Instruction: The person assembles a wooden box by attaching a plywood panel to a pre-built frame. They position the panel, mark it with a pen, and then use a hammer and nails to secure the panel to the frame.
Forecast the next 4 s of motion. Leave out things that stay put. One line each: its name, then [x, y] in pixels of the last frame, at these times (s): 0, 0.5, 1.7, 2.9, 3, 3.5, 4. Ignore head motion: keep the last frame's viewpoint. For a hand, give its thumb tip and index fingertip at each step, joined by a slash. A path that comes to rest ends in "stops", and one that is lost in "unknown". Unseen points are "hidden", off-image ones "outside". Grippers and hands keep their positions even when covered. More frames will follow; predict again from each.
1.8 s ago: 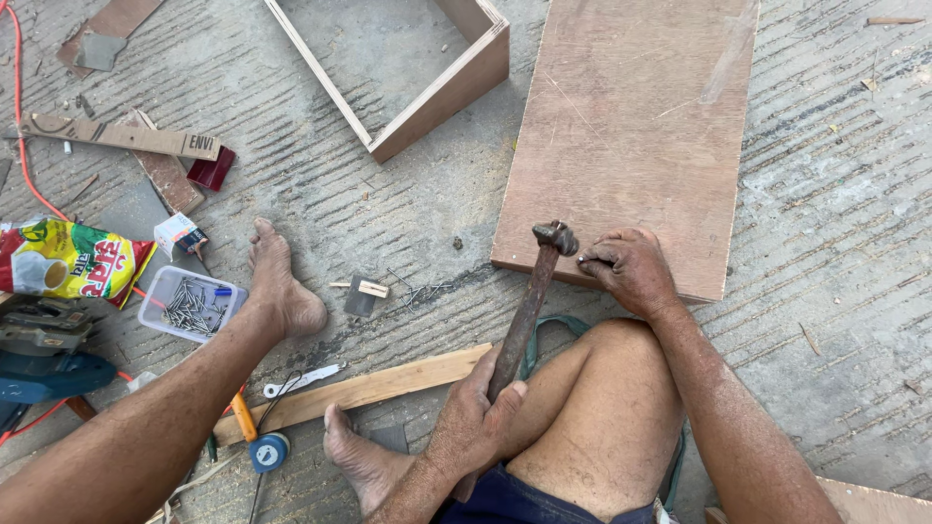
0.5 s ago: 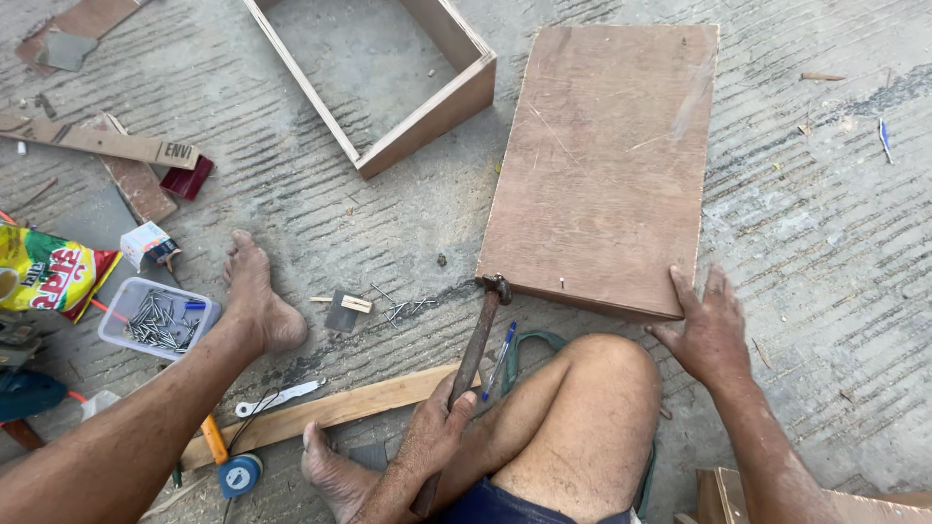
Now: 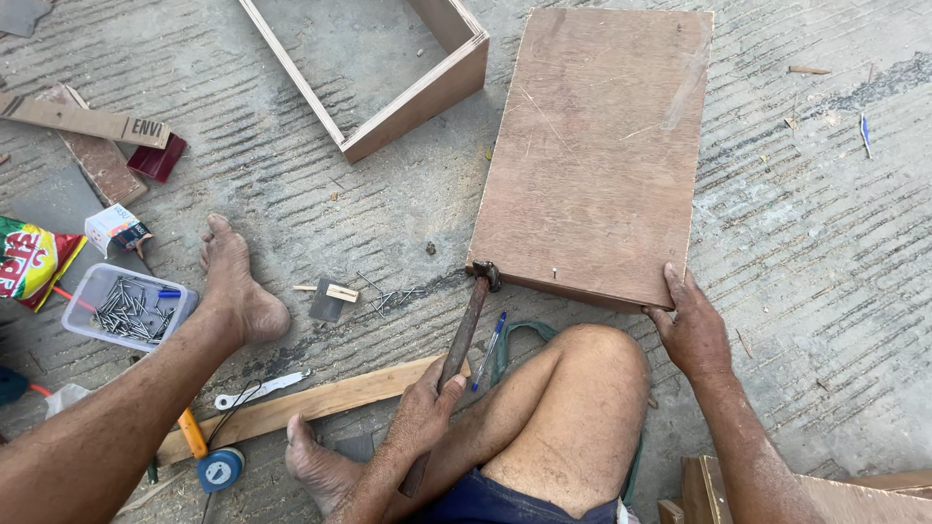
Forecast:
hammer with wooden handle: [462, 341] [449, 344] [394, 342] stops
wooden box with plywood panel top: [599, 153] [599, 154] [582, 145] [593, 188] [593, 194] [590, 199] [576, 175]
left hand: [460, 377]/[448, 358] [434, 387]/[417, 358] [450, 175]/[425, 170] [516, 143]/[502, 147] [516, 156]/[501, 159] [508, 193]/[480, 185] [594, 301]/[598, 292]
right hand: [645, 311]/[670, 263] [645, 311]/[670, 269] [599, 305]/[653, 269] [611, 311]/[640, 307] stops

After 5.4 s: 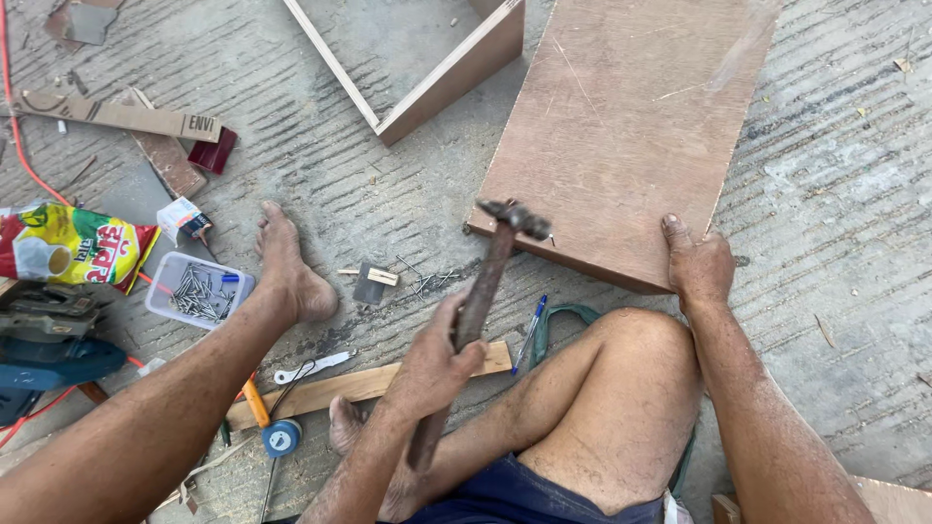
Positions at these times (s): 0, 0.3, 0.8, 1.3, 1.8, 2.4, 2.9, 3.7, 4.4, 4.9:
hammer with wooden handle: [478, 303] [498, 284] [267, 149] [331, 116] [386, 207] [474, 259] [470, 238] [476, 286] [426, 229] [417, 257]
left hand: [478, 347]/[465, 304] [497, 329]/[482, 299] [426, 265]/[419, 226] [398, 249]/[391, 239] [403, 299]/[397, 283] [479, 313]/[451, 270] [451, 290]/[439, 267] [474, 310]/[468, 296] [447, 307]/[451, 309] [461, 306]/[453, 308]

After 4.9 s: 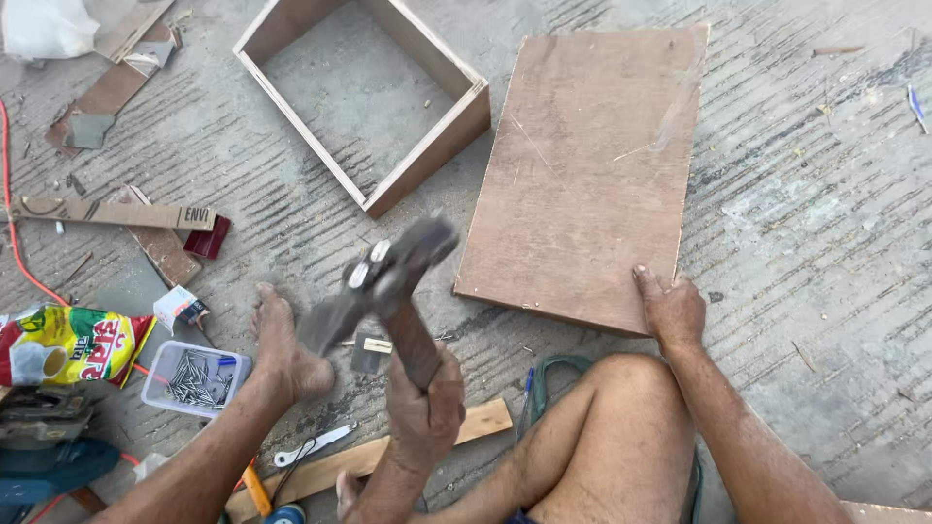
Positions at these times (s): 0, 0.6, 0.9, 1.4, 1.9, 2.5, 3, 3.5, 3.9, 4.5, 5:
hammer with wooden handle: [408, 332] [501, 348] [466, 356] [480, 358] [454, 454] [463, 446] stops
wooden box with plywood panel top: [585, 175] [582, 179] [584, 177] [584, 178] [586, 184] [583, 185] [580, 192] [576, 193] [580, 184] stops
steel nail: hidden hidden hidden hidden hidden [403, 335] [528, 386] [672, 334] [686, 361] [677, 304] [646, 300]
left hand: [455, 374]/[447, 375] [502, 375]/[483, 361] [484, 386]/[468, 375] [496, 385]/[478, 365] [244, 298]/[250, 311] [397, 335]/[387, 327] [524, 397]/[523, 389] [594, 349]/[591, 330] [599, 320]/[601, 314] [473, 465]/[453, 434] [475, 468]/[455, 434]
right hand: [637, 271]/[663, 286] [635, 264]/[663, 276] [634, 270]/[658, 284] [633, 269]/[658, 284] [640, 262]/[664, 274] [657, 263]/[666, 264] [529, 395]/[525, 381] [673, 345]/[667, 338] [697, 363]/[695, 348] [672, 319]/[674, 316] [640, 315]/[645, 298]

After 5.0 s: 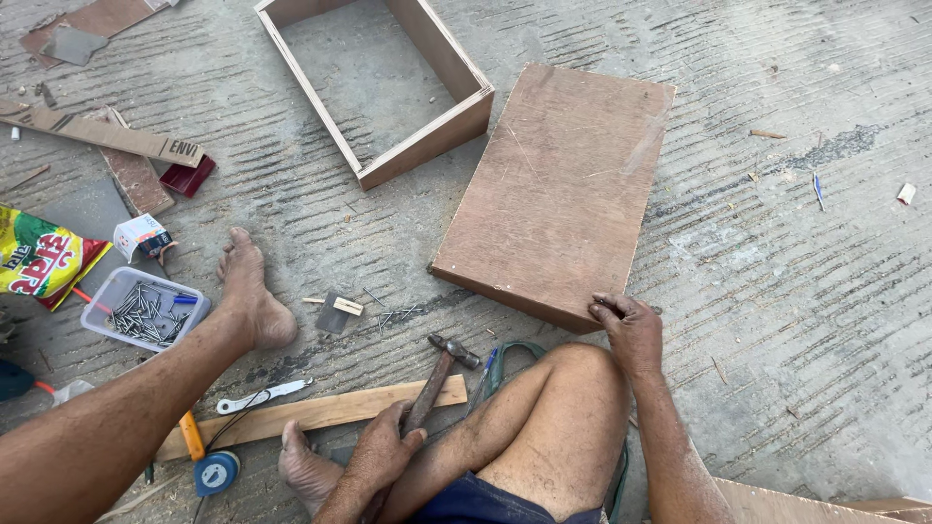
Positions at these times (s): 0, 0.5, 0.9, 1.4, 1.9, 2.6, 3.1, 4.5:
hammer with wooden handle: [419, 408] [421, 406] [526, 355] [557, 336] [540, 326] [538, 322] [515, 328] [516, 342]
steel nail: [597, 301] [592, 302] [584, 309] [583, 307] [579, 307] [573, 310] [573, 310] hidden
left hand: [422, 434]/[406, 402] [424, 436]/[421, 431] [511, 403]/[502, 360] [544, 376]/[530, 346] [530, 366]/[517, 333] [529, 355]/[515, 330] [507, 354]/[494, 335] [505, 365]/[487, 349]
right hand: [593, 309]/[598, 296] [587, 312]/[595, 296] [584, 315]/[606, 279] [585, 317]/[612, 281] [593, 310]/[618, 275] [610, 277]/[607, 273] stops

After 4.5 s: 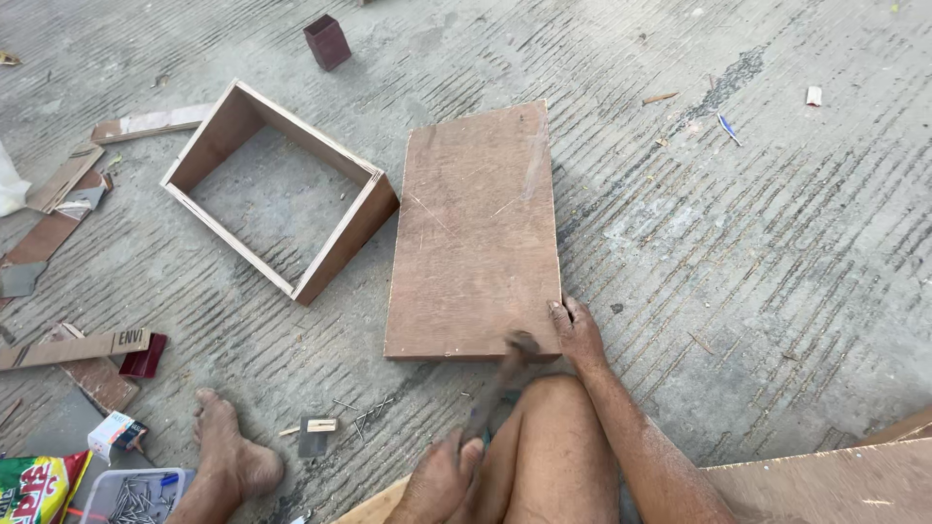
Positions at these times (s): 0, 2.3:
hammer with wooden handle: [492, 396] [364, 419]
wooden box with plywood panel top: [473, 233] [509, 228]
left hand: [474, 433]/[460, 419] [471, 341]/[450, 331]
right hand: [553, 300]/[560, 290] [628, 262]/[646, 246]

